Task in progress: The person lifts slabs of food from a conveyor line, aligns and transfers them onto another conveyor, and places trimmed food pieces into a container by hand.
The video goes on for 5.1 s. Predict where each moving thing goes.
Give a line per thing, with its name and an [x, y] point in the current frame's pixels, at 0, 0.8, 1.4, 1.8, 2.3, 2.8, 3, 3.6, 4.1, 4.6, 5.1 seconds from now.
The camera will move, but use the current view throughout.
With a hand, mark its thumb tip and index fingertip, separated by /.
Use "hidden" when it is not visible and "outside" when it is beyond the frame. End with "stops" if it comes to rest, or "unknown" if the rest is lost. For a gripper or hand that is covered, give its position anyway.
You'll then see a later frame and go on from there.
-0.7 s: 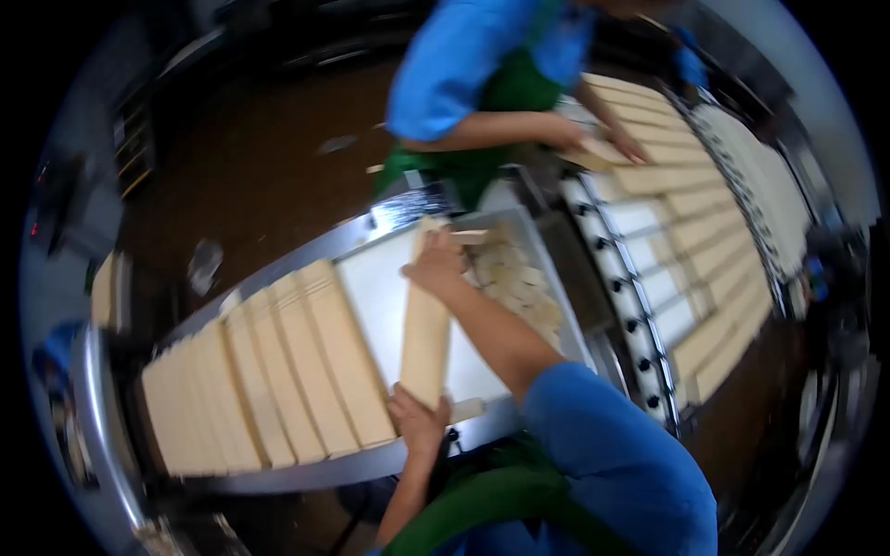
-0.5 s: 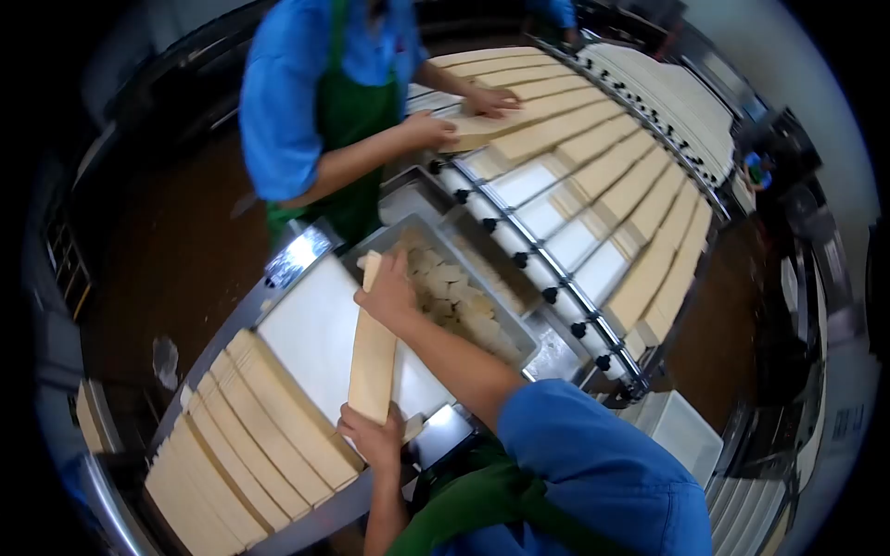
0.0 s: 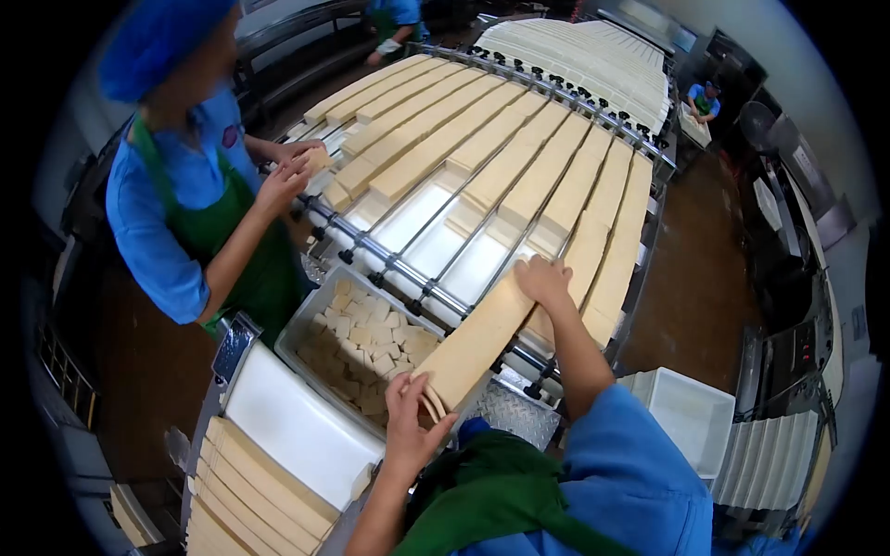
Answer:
long beige food slab: [476, 338] [509, 282] [526, 269] [526, 269] [526, 269] [526, 269] [526, 269] hidden hidden hidden hidden
small beige food piece: hidden [490, 315] [482, 307] [477, 250] [485, 237] [504, 211] hidden hidden hidden hidden hidden
long beige food slab: hidden hidden hidden hidden hidden [278, 448] [278, 448] [265, 449] [248, 466] [294, 444] [372, 325]
left hand: [448, 415]/[417, 375] [479, 359]/[470, 321] [415, 414]/[399, 393] [411, 435]/[402, 418] [416, 432]/[407, 413] [415, 431]/[409, 414] [399, 450]/[390, 436] [347, 465]/[332, 459] [324, 489]/[300, 481] [348, 485]/[309, 490] [365, 408]/[328, 385]
right hand: [516, 266]/[536, 265] [487, 329]/[509, 282] [482, 326]/[495, 291] [475, 273]/[489, 248] [475, 256]/[493, 245] [509, 222]/[518, 194] [502, 225]/[511, 200] [244, 403]/[240, 377] [222, 438]/[208, 412] [258, 401]/[247, 375] [392, 261]/[422, 239]

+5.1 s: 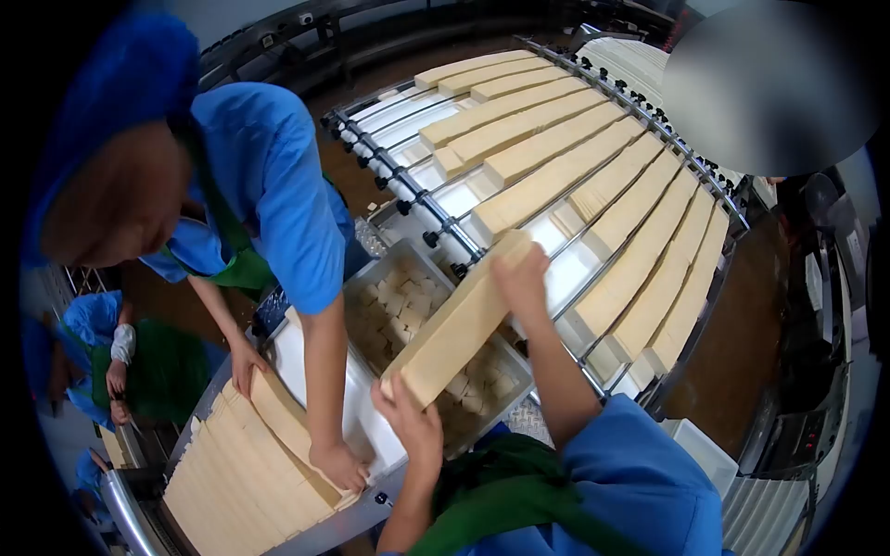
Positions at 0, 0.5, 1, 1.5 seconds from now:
long beige food slab: [456, 322] [500, 263] [556, 230] [551, 228]
small beige food piece: hidden hidden [483, 274] [570, 266]
left hand: [422, 404]/[392, 374] [468, 319]/[454, 277] [477, 302]/[478, 267] [547, 296]/[543, 264]
right hand: [489, 260]/[521, 244] [552, 218]/[562, 219] [492, 252]/[512, 236] [565, 285]/[581, 240]

